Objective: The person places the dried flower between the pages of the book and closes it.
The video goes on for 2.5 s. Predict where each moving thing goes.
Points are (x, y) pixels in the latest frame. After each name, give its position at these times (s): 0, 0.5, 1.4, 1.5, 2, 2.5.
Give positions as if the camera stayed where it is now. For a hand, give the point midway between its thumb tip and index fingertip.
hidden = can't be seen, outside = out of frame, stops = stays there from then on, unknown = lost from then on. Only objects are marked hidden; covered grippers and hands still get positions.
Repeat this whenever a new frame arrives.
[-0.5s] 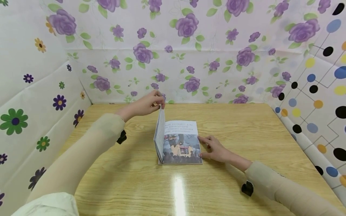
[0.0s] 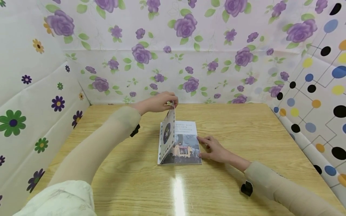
left hand: (173, 108) (185, 113) (191, 124) stops

